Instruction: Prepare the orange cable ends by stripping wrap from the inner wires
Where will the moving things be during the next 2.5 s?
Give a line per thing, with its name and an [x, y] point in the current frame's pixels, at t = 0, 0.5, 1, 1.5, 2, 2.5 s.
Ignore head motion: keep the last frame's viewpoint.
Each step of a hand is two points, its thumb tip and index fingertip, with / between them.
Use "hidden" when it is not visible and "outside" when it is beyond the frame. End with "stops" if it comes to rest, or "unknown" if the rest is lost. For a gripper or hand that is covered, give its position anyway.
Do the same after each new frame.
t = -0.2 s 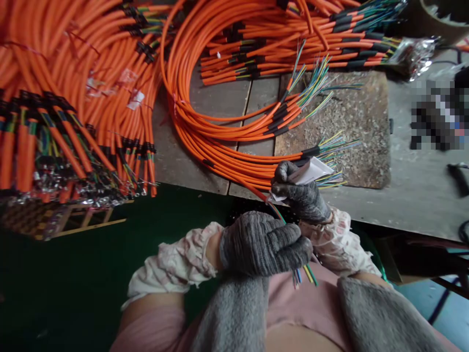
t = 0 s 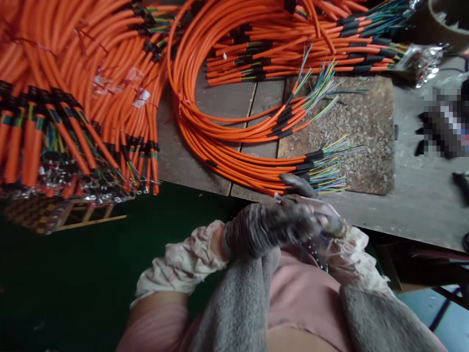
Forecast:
white glue tube: [311, 205] [363, 178] [362, 174] [361, 172] [351, 195] [373, 204]
orange cable with colored wires: [273, 197] [270, 170] hidden hidden hidden hidden
orange cable with colored wires: hidden hidden hidden [305, 146] [317, 164] [269, 180]
right hand: [281, 203]/[285, 192] [342, 175]/[332, 171] unknown

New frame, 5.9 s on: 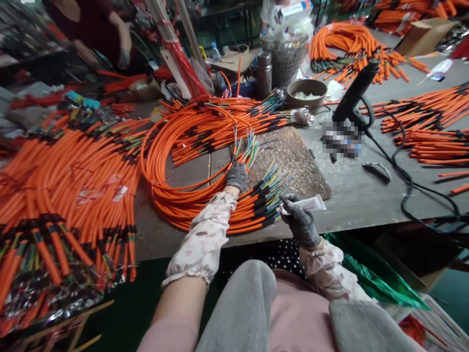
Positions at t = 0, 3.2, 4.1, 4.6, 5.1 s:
white glue tube: [305, 205] [258, 206] [281, 188] [299, 196] [267, 193]
orange cable with colored wires: [236, 168] [228, 225] [248, 194] hidden hidden
orange cable with colored wires: hidden hidden hidden [239, 170] [246, 190]
left hand: [245, 171]/[246, 167] [250, 265]/[258, 260] [249, 191]/[253, 183] [248, 178]/[246, 174] [247, 188]/[248, 191]
right hand: [285, 203]/[282, 201] [238, 221]/[248, 216] [265, 192]/[266, 189] [282, 195]/[281, 193] [248, 194]/[252, 193]

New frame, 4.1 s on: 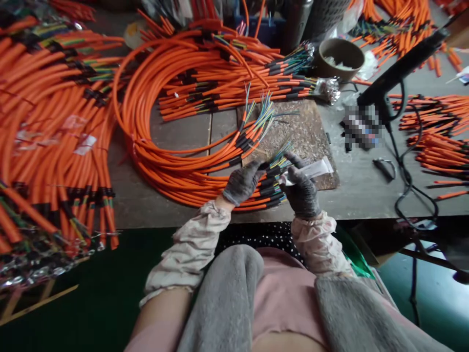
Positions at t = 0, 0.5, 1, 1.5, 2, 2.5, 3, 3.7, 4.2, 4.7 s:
white glue tube: [309, 171] [321, 183] [294, 175] [295, 192] [292, 188] [270, 197] [259, 213] [293, 185] [286, 194] [305, 176]
orange cable with colored wires: hidden [247, 141] [269, 167] [259, 174] [254, 180] [223, 202] [226, 193] [244, 199] [245, 196] [252, 178]
left hand: [259, 168]/[264, 160] [256, 153]/[253, 147] [273, 165]/[268, 169] [260, 170]/[253, 172] [253, 179]/[249, 180] [239, 227]/[224, 181] [236, 197]/[232, 190] [270, 252]/[281, 249] [263, 248]/[278, 243] [251, 182]/[250, 178]
right hand: [288, 172]/[288, 170] [302, 178]/[298, 176] [273, 172]/[274, 171] [267, 177]/[263, 180] [260, 178]/[257, 182] [239, 191]/[250, 188] [236, 197]/[245, 199] [261, 191]/[273, 189] [261, 202]/[268, 197] [283, 174]/[278, 176]

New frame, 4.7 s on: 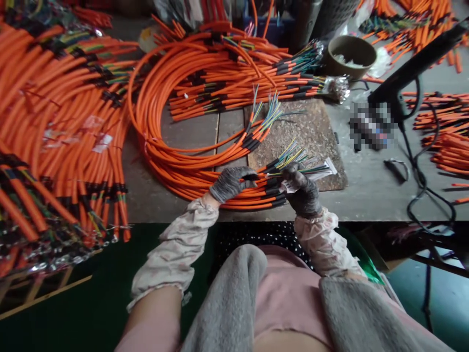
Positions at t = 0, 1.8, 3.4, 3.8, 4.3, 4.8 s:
white glue tube: [311, 175] [352, 213] [347, 186] [303, 164] [304, 163] [278, 179]
orange cable with colored wires: hidden hidden [269, 129] [287, 149] [261, 162] [257, 168]
left hand: [257, 182]/[256, 177] [369, 243]/[340, 236] [287, 130]/[280, 136] [300, 146]/[285, 157] [268, 164]/[262, 147] [265, 166]/[259, 153]
right hand: [290, 174]/[284, 175] [341, 228]/[335, 218] [344, 173]/[331, 178] [291, 156]/[289, 149] [320, 143]/[288, 154] [270, 178]/[272, 176]

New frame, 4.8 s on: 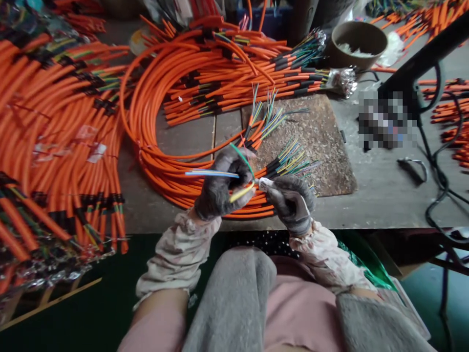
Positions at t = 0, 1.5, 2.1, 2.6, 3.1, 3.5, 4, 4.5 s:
white glue tube: [277, 191] [295, 211] [329, 175] [335, 189] [313, 199] [295, 191] [291, 200] [275, 195]
orange cable with colored wires: [251, 182] [253, 182] [262, 163] hidden hidden hidden hidden hidden
orange cable with colored wires: hidden hidden hidden [251, 143] [270, 168] [272, 170] [263, 178] [226, 211]
left hand: [260, 181]/[253, 164] [233, 182]/[235, 174] [266, 162]/[268, 155] [257, 154]/[253, 149] [275, 155]/[273, 161] [272, 171]/[272, 168] [264, 175]/[260, 172] [237, 231]/[222, 179]
right hand: [268, 190]/[270, 187] [278, 215]/[280, 208] [325, 165]/[314, 151] [332, 182]/[321, 173] [304, 183]/[292, 177] [275, 175]/[275, 169] [271, 185]/[275, 177] [286, 181]/[266, 184]

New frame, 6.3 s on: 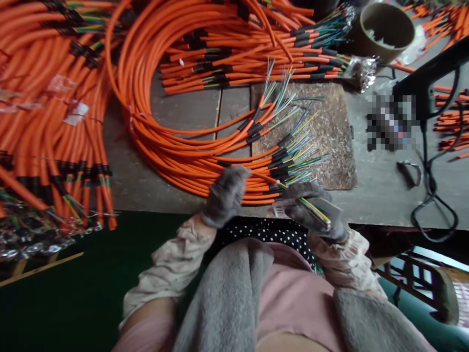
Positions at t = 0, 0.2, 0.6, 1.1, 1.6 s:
white glue tube: [304, 208] [311, 201] [327, 182] [347, 184] [327, 186]
orange cable with colored wires: [264, 178] [257, 172] [291, 168] [263, 165] hidden
left hand: [241, 181]/[250, 170] [225, 166]/[227, 163] [290, 176]/[292, 155] [262, 155]/[267, 152] [287, 136]/[279, 140]
right hand: [288, 216]/[286, 209] [305, 201]/[306, 187] [321, 174]/[314, 169] [340, 175]/[335, 160] [330, 178]/[304, 179]

